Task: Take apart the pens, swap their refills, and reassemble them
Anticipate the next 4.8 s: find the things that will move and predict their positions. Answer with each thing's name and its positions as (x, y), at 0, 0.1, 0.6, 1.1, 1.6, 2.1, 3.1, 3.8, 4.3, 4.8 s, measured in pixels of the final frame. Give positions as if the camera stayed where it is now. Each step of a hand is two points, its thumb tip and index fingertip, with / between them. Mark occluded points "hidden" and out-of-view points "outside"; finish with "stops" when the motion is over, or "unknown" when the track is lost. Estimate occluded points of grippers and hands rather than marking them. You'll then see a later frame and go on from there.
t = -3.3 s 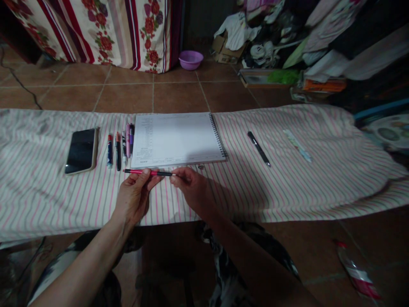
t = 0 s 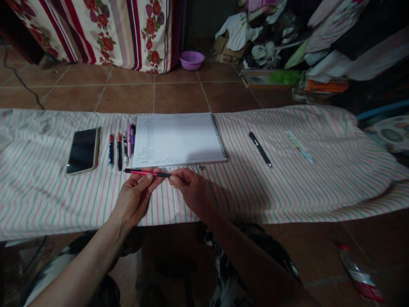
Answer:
red pen barrel with refill: (142, 172) (142, 172) (141, 171) (142, 172) (151, 181) (158, 185) (163, 183) (163, 185) stops
black pen grip section with silver tip: (166, 176) (166, 176) (161, 175) (160, 175) (173, 170) (168, 175) (173, 175) stops
left hand: (153, 175)/(149, 172) (153, 175)/(149, 172) (147, 173)/(150, 169) (146, 174)/(149, 171) (151, 176)/(149, 176) (165, 188)/(162, 185) (166, 188)/(168, 182) (167, 187)/(172, 186) (169, 188)/(174, 182) (170, 186)/(172, 191)
right hand: (172, 177)/(171, 178) (172, 177)/(170, 178) (166, 180)/(166, 178) (163, 179)/(164, 177) (179, 169)/(179, 169) (173, 175)/(173, 174) (173, 175)/(170, 174) (172, 175)/(164, 171) (173, 176)/(169, 176) (172, 174)/(167, 175)

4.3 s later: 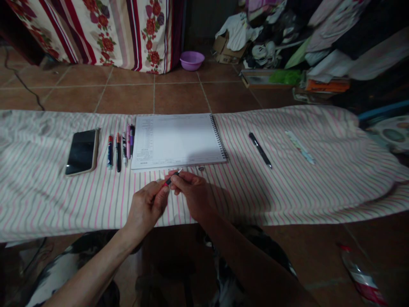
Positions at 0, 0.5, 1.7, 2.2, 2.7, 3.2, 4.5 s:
left hand: (168, 189)/(173, 183) (169, 188)/(171, 193) (170, 187)/(172, 194) (168, 186)/(168, 195) (167, 187)/(169, 192) stops

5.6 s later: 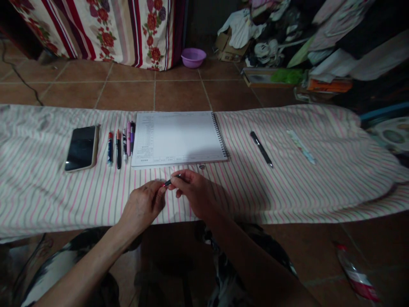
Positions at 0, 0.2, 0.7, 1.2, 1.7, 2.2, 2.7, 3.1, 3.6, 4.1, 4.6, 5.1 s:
red pen barrel with refill: (163, 186) (162, 186) (158, 184) (154, 171) (148, 174) (142, 170) (143, 171) (150, 176) stops
black pen grip section with silver tip: (173, 180) (173, 181) (169, 183) (174, 177) (172, 181) (166, 170) (168, 167) (175, 170) (176, 171) (173, 173) stops
left hand: (165, 189)/(166, 192) (164, 189)/(164, 185) (160, 188)/(161, 182) (150, 180)/(148, 170) (157, 174)/(159, 171) (147, 171)/(149, 168) (147, 172)/(149, 167) (157, 176)/(158, 171) (157, 175)/(159, 173) stops
right hand: (172, 179)/(172, 178) (172, 181)/(172, 178) (171, 182)/(168, 185) (175, 177)/(174, 180) (172, 176)/(169, 181) (184, 162)/(171, 175) (174, 174)/(173, 171) (175, 169)/(175, 176) (177, 169)/(176, 175) (175, 170)/(175, 174) (173, 171)/(174, 175) (172, 175)/(174, 172)

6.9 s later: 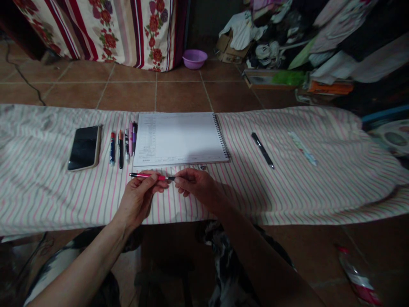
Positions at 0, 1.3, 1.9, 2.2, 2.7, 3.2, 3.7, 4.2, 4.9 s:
red pen barrel with refill: (148, 177) (149, 177) (147, 177) (147, 177) (145, 178) (143, 178) (141, 177) (137, 176) (137, 176)

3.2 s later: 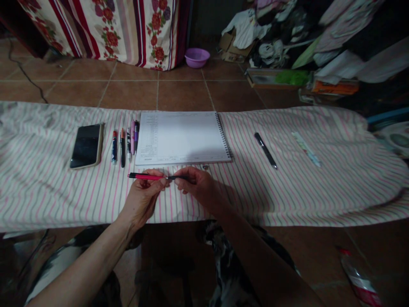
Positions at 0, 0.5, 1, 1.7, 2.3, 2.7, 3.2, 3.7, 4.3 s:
red pen barrel with refill: (145, 177) (143, 176) (139, 175) (139, 175) (137, 174) (132, 175) (127, 177) stops
left hand: (167, 180)/(161, 175) (165, 177)/(160, 175) (163, 176)/(156, 175) (162, 175)/(155, 175) (158, 174)/(152, 173) (154, 175)/(148, 173) (151, 175)/(144, 174) stops

